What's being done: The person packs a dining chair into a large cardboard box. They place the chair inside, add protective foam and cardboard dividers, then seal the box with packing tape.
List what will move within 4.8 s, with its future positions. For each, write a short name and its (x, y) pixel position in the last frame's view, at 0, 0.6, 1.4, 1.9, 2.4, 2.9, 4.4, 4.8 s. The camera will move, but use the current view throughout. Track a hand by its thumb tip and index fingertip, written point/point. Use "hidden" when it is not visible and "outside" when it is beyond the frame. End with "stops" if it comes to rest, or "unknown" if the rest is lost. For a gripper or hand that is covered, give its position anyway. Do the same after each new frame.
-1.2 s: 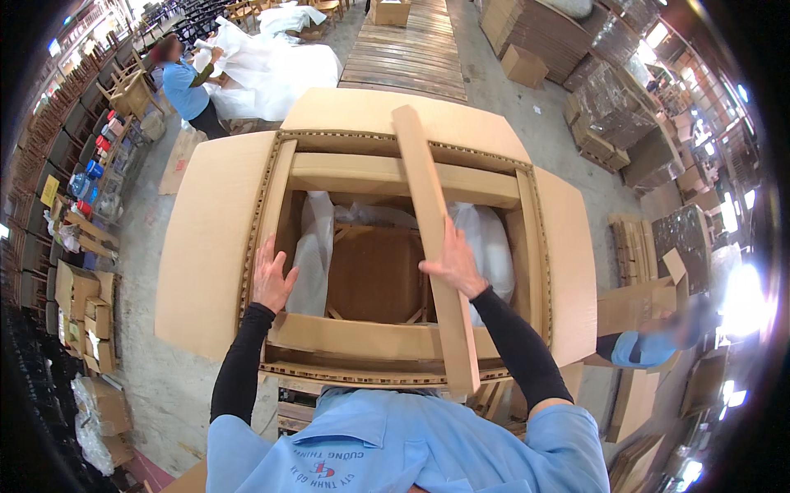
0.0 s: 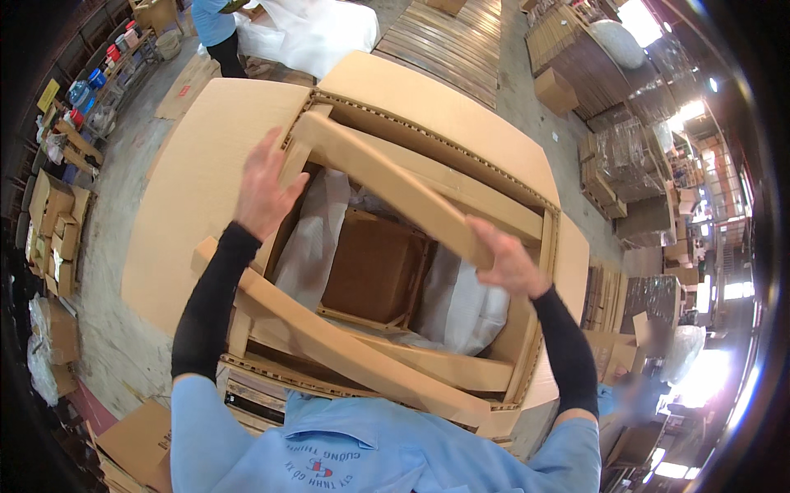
long narrow cardboard strip: (401, 189) (442, 165) (424, 139) (424, 135) (452, 182) (437, 166) stops
long narrow cardboard strip: (343, 348) (343, 348) (343, 348) (343, 348) (343, 348) (343, 348) (343, 348) (358, 329)
left hand: (299, 178)/(287, 148) (299, 173)/(307, 156) (308, 171)/(317, 159) (305, 169)/(311, 154) (310, 130)/(315, 125) (299, 129)/(296, 125) (347, 152)/(328, 122) (244, 216)/(235, 177)
right hand: (477, 277)/(469, 221) (492, 194)/(477, 168) (510, 191)/(493, 170) (491, 176)/(471, 153) (452, 185)/(451, 162) (501, 143)/(526, 132) (350, 336)/(357, 287) (356, 364)/(353, 318)

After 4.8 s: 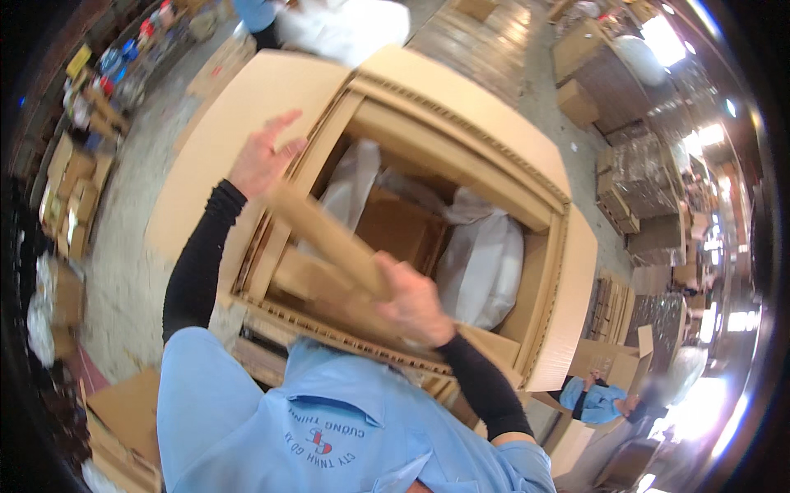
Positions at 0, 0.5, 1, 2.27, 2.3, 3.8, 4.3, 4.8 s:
long narrow cardboard strip: (383, 281) (388, 317) (368, 336) (413, 353) (413, 351) (393, 365) stops
left hand: (303, 143)/(298, 112) (295, 235)/(288, 218) (294, 226)/(299, 210) (510, 310)/(506, 306) (511, 311)/(508, 306) (309, 245)/(301, 220) (282, 292)/(259, 278) (320, 202)/(308, 170)
right hand: (380, 305)/(385, 257) (417, 341)/(416, 304) (378, 355)/(378, 320) (426, 342)/(429, 347) (425, 343)/(428, 347) (498, 346)/(521, 331) (490, 362)/(508, 341) (505, 331)/(526, 309)

